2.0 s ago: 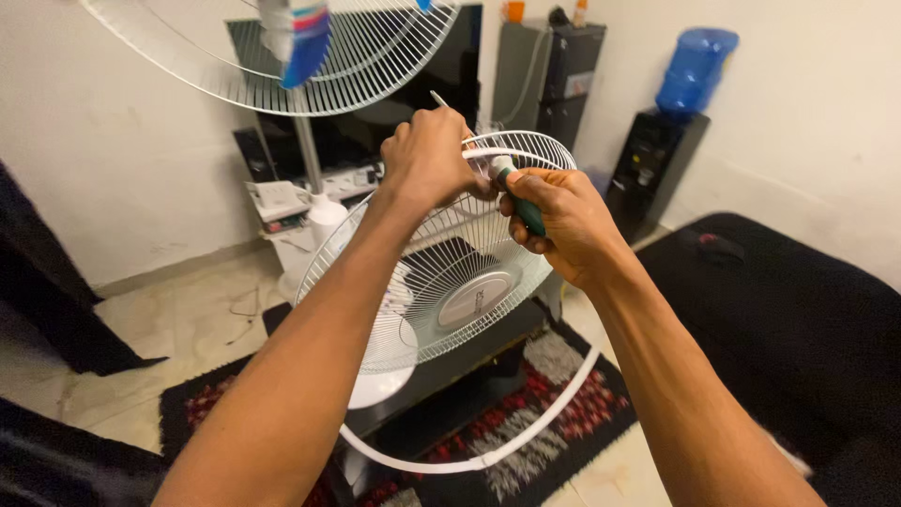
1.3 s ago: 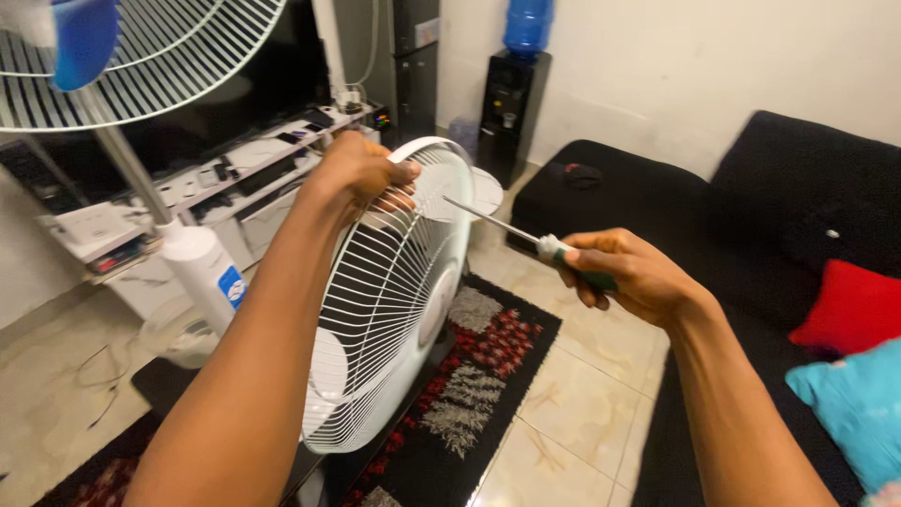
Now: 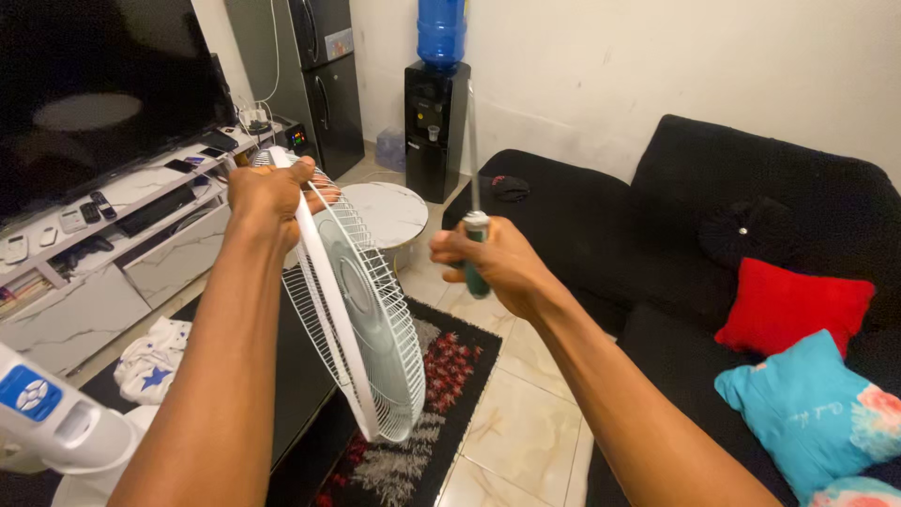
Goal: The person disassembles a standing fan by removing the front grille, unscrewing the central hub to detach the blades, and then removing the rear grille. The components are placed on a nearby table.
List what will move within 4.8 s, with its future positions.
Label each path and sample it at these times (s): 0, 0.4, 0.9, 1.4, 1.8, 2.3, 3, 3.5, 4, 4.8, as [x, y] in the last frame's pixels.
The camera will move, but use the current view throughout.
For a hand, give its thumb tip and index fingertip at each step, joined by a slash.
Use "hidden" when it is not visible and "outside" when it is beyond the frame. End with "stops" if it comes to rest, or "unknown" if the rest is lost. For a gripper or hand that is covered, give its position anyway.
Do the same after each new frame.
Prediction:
white wire front fan grille: [355, 296] [407, 256] [393, 205] [402, 187] [392, 176] [387, 166] [382, 184] [375, 193] [379, 188] [392, 184]
white plastic grille ring: [332, 303] [384, 264] [348, 245] [290, 192] [287, 180] [263, 243] [270, 370] [273, 374] [439, 319] [439, 319]
green-handled screwdriver: [476, 214] [442, 139] [456, 97] [465, 98] [461, 106] [450, 106] [445, 134] [443, 146] [447, 145] [455, 150]
left hand: [310, 159]/[312, 170] [380, 114]/[378, 124] [352, 93]/[357, 101] [302, 96]/[307, 101] [308, 102]/[305, 106] [329, 213]/[326, 216] [352, 324]/[347, 331] [357, 329]/[352, 340] [358, 300]/[362, 302] [373, 230]/[383, 238]
right hand: [439, 237]/[446, 250] [418, 196]/[433, 189] [438, 129]/[450, 128] [449, 122]/[458, 119] [443, 125]/[449, 123] [432, 121]/[439, 119] [432, 147]/[432, 148] [431, 157]/[429, 159] [432, 157]/[431, 159] [439, 165]/[439, 167]

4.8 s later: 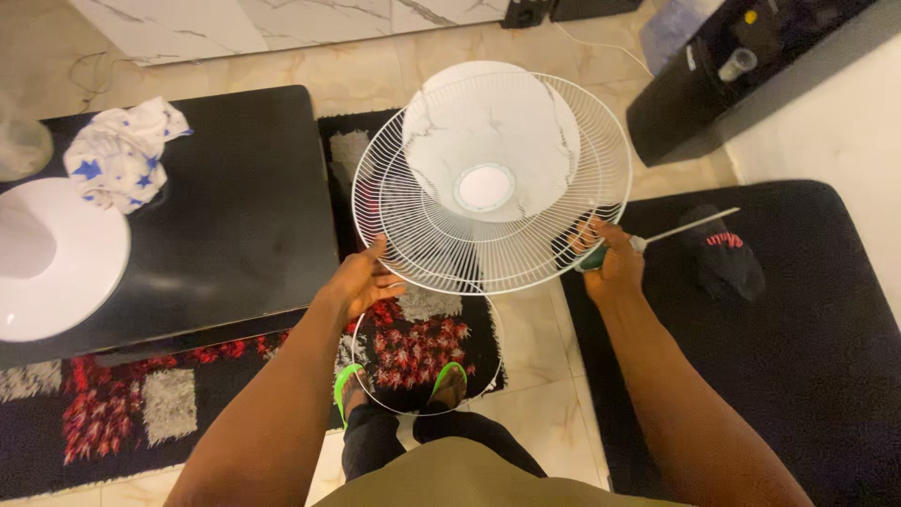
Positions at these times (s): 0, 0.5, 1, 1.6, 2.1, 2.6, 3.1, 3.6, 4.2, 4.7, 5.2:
white wire front fan grille: [489, 184] [481, 178] [477, 139] [480, 144] [469, 144] stops
white plastic grille ring: [428, 345] [428, 345] [428, 345] [428, 345] [428, 345] [428, 345] [428, 345] [428, 345] [428, 345] [428, 345] [455, 351]
green-handled screwdriver: [643, 242] [623, 268] [567, 256] [542, 251] [373, 264] [151, 336] [159, 321] [166, 306] stops
left hand: [380, 237]/[398, 250] [406, 252]/[411, 245] [441, 211]/[431, 195] [445, 219]/[451, 222] [380, 276]/[385, 271] [163, 342]/[148, 344] [172, 329]/[151, 329] [219, 277]/[170, 262] [419, 312]/[408, 297] [392, 362]/[371, 351] [394, 363]/[367, 352]
right hand: [597, 225]/[597, 225] [595, 250]/[590, 254] [542, 273]/[552, 262] [519, 267]/[532, 261] [377, 294]/[388, 273] [316, 321]/[335, 292] [384, 315]/[401, 297] [415, 304]/[431, 291] [495, 333]/[506, 329] [537, 401]/[545, 401] [527, 426]/[520, 413]

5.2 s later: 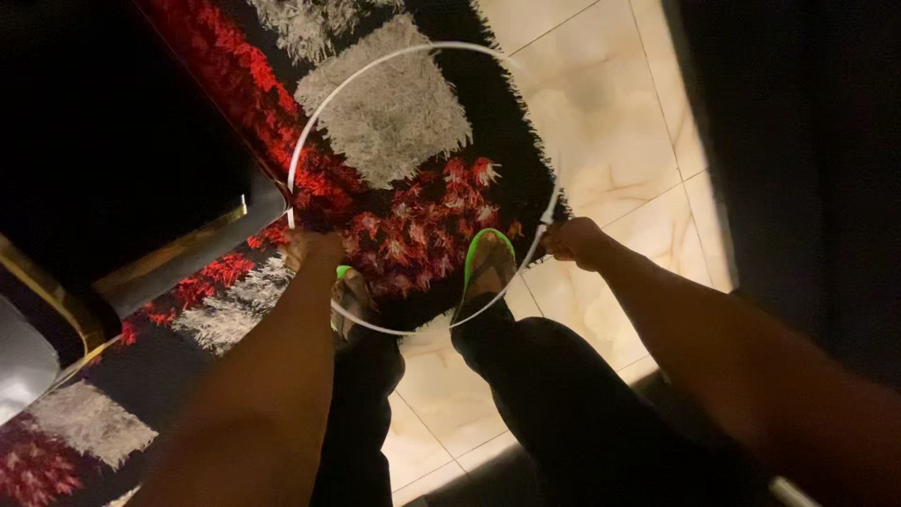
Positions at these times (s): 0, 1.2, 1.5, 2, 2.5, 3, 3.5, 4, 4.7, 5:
white plastic grille ring: [422, 189] [457, 173] [409, 200] [32, 291] hidden outside outside outside outside outside
left hand: [338, 232]/[292, 228] [378, 258]/[386, 262] [360, 284]/[357, 286] outside unknown
right hand: [552, 258]/[540, 242] [535, 274]/[541, 264] [519, 271]/[526, 270] [409, 382]/[425, 364] outside outside outside [24, 19]/[70, 22] outside [33, 18]/[60, 4]

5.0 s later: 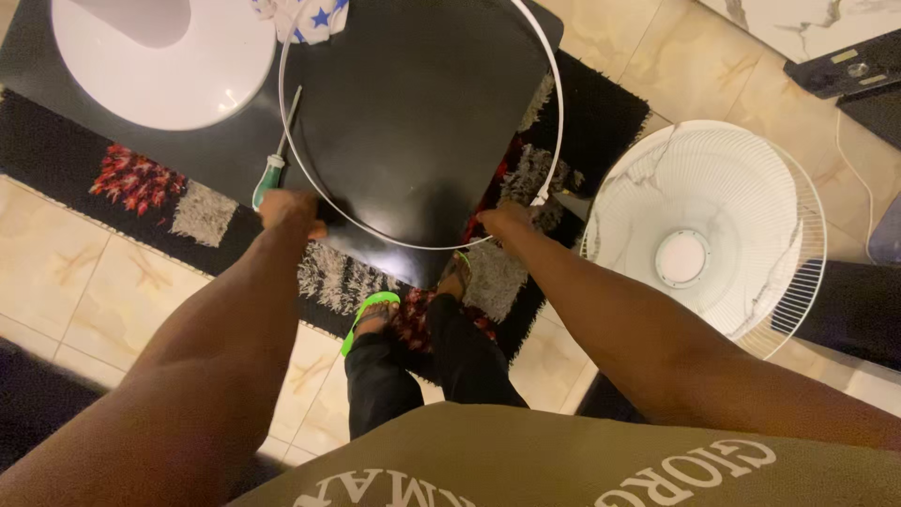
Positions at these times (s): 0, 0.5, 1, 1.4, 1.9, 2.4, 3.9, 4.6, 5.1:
white plastic grille ring: [421, 110] [399, 71] [345, 63] [360, 71] [361, 60] [348, 56] [402, 34] stops
left hand: [303, 194]/[290, 209] [276, 147]/[266, 169] [192, 155]/[215, 158] [258, 182]/[243, 173] [239, 159]/[219, 152] outside unknown
right hand: [483, 220]/[489, 219] [470, 197]/[470, 190] [422, 199]/[421, 192] [420, 214]/[427, 182] [410, 191]/[420, 160] [271, 132]/[273, 76] unknown

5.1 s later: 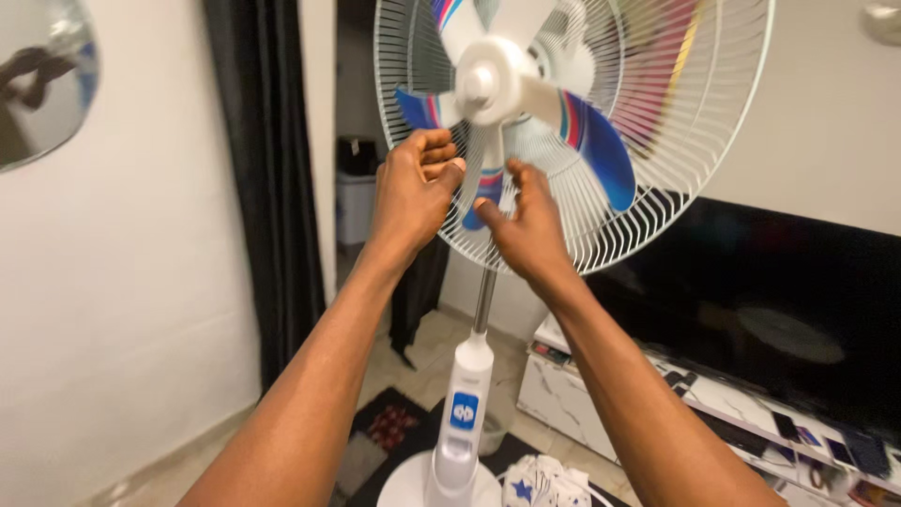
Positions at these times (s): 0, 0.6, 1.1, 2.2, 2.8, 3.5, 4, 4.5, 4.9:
blue and white fan blades: [493, 82] [542, 90] [545, 94] [535, 99] [532, 104] [545, 95] [550, 98] [544, 85] [545, 85]
white round blade hub cap: [477, 82] [473, 91] [485, 93] [495, 103] [480, 105] [469, 98] [470, 102] [458, 89] [455, 85]
left hand: [459, 163]/[445, 134] [495, 114]/[476, 71] [496, 112]/[475, 81] [503, 112]/[488, 94] [481, 120]/[479, 93] [490, 106]/[467, 90] [495, 113]/[461, 102] [478, 108]/[451, 86] [469, 97]/[460, 70]
right hand: [480, 199]/[509, 158] [477, 141]/[483, 132] [499, 129]/[500, 123] [502, 136]/[506, 146] [498, 133]/[499, 144] [488, 126]/[486, 127] [492, 126]/[491, 125] [483, 115]/[490, 117] [479, 108]/[486, 107]

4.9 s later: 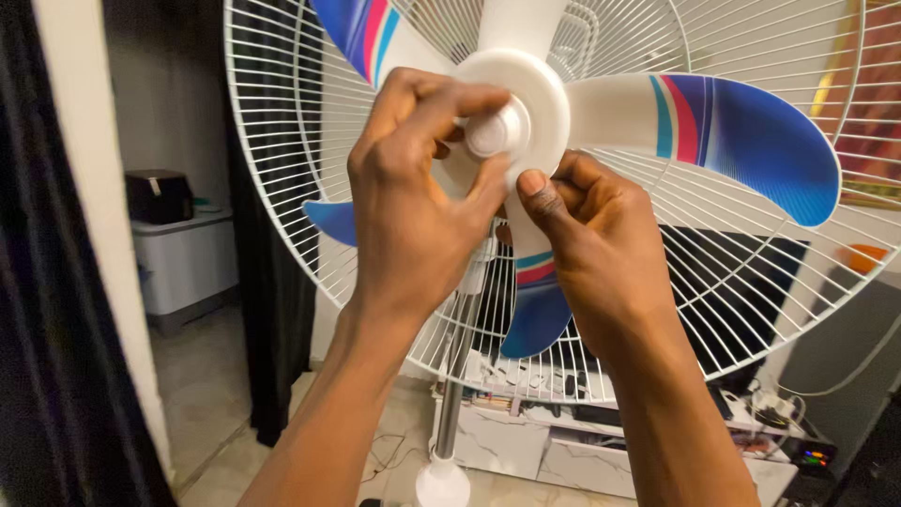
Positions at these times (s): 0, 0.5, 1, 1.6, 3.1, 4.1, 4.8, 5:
blue and white fan blades: [507, 120] [495, 148] [474, 156] [470, 161] [476, 166] [472, 160] [477, 165] [475, 169]
white round blade hub cap: [490, 131] [476, 162] [463, 171] [450, 177] [458, 183] [458, 175] [465, 177] [462, 184]
left hand: [505, 152]/[498, 98] [509, 182]/[463, 140] [505, 210]/[433, 147] [498, 201]/[443, 144] [482, 211]/[448, 160] [501, 200]/[421, 146] [483, 202]/[441, 158] [464, 202]/[451, 159]
right hand: [521, 173]/[508, 166] [508, 200]/[503, 204] [481, 207]/[489, 189] [476, 208]/[484, 195] [483, 209]/[502, 189] [482, 204]/[507, 192] [489, 198]/[507, 185] [491, 204]/[507, 187]

